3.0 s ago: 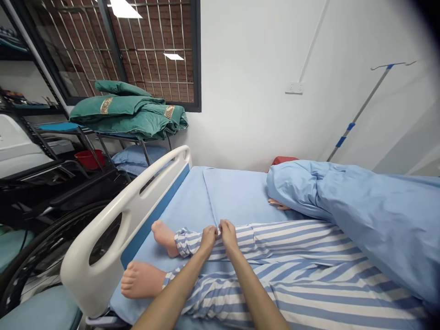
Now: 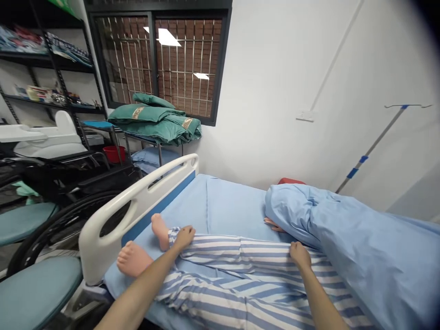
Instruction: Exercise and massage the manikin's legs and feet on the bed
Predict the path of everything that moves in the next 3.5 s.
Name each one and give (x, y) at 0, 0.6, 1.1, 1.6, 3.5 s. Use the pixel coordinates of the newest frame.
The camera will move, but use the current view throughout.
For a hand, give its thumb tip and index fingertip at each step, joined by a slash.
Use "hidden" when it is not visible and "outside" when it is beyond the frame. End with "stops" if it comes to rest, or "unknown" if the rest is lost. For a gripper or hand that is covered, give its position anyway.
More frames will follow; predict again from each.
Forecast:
manikin legs in striped pajama pants: (244, 277) (231, 272) (229, 271) (233, 272) (249, 279)
left hand: (196, 230)/(196, 235) (180, 225)/(180, 230) (186, 224)/(185, 228) (196, 223)/(196, 227) (281, 237)/(281, 242)
right hand: (293, 243)/(292, 248) (184, 223)/(181, 230) (193, 223)/(191, 228) (204, 225)/(202, 231) (288, 239)/(286, 244)

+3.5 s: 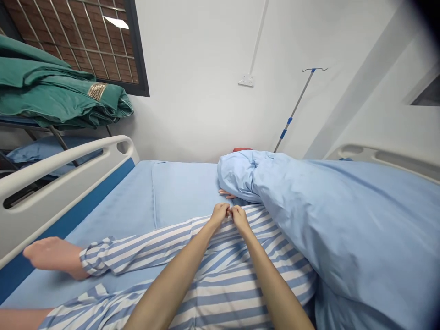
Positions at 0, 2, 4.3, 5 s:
manikin legs in striped pajama pants: (199, 263) (180, 294) (184, 296) (181, 303)
right hand: (235, 207)/(233, 213) outside/(103, 306) (85, 301)/(77, 318) (92, 305)/(85, 323)

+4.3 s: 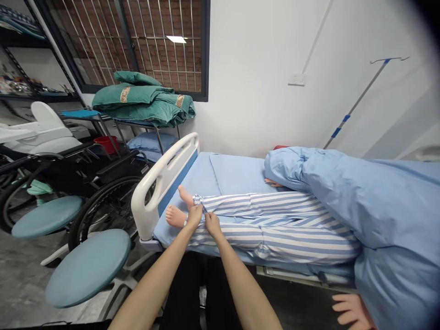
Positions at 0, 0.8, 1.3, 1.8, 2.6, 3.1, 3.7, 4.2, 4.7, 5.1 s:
manikin legs in striped pajama pants: (258, 225) (259, 225) (259, 222) (261, 222) (259, 223) (261, 221) (264, 221) (265, 218) stops
left hand: (193, 208)/(196, 212) (207, 214)/(206, 220) (212, 211)/(210, 216) unknown
right hand: (209, 213)/(205, 220) (214, 214)/(212, 221) (215, 213)/(214, 218) (224, 216)/(220, 222) (235, 216)/(230, 223) (236, 219)/(231, 224) (246, 219)/(243, 227) (256, 218)/(254, 225) unknown

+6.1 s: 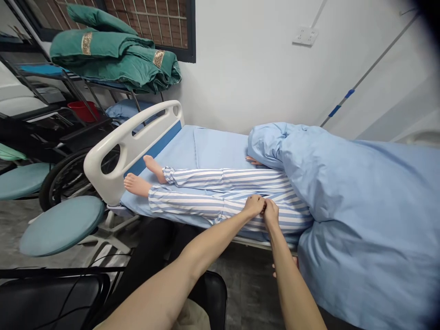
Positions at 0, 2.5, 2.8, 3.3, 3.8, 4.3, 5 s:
manikin legs in striped pajama pants: (225, 194) (204, 195) (210, 195) (210, 194) (213, 195) (215, 193) (216, 191)
left hand: (261, 199)/(264, 205) (159, 174)/(162, 178) unknown
right hand: (267, 199)/(267, 205) (163, 180)/(163, 186) (169, 183)/(168, 189) (168, 181)/(167, 188) (179, 187)/(176, 193) (185, 187)/(182, 193) (194, 186)/(191, 192)

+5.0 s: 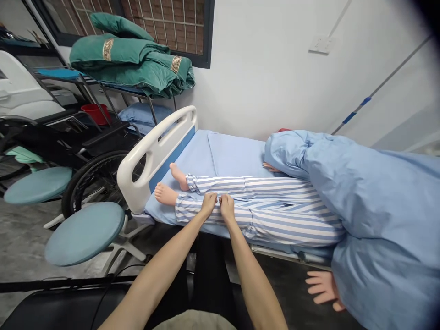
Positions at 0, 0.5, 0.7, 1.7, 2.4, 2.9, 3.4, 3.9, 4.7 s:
manikin legs in striped pajama pants: (249, 204) (251, 203) (249, 205) (252, 203) (256, 201) (256, 202) (261, 204) (252, 205) (249, 208)
left hand: (217, 194)/(216, 201) (221, 193)/(221, 200) (222, 194)/(222, 201) (241, 199)/(240, 206) (262, 202)/(261, 209) (275, 205)/(273, 213) (298, 207)/(296, 216) (298, 213)/(295, 219) (198, 199)/(198, 204)
right hand: (224, 198)/(221, 204) (230, 198)/(228, 204) (234, 198)/(232, 204) (253, 202)/(250, 209) (270, 205)/(268, 212) (289, 208)/(285, 214) (308, 213)/(302, 219) (334, 217)/(326, 220) (279, 207)/(273, 210)

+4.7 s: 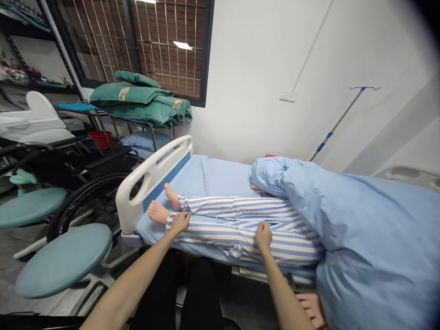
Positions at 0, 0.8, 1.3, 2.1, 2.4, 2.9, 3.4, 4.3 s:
manikin legs in striped pajama pants: (236, 225) (232, 223) (232, 221) (236, 220) (237, 221) (241, 221) (246, 222) (245, 223)
left hand: (190, 216)/(190, 222) (176, 206)/(175, 213) (186, 210)/(186, 217) (203, 213)/(200, 220) (212, 215)/(210, 222) (226, 217)/(223, 225) (246, 222)/(243, 229) (280, 230)/(279, 238)
right hand: (262, 224)/(259, 227) (185, 210)/(182, 216) (194, 210)/(191, 217) (215, 213)/(211, 220) (224, 216)/(220, 223) (239, 220)/(235, 226) (259, 223)/(254, 230) (300, 224)/(293, 230)

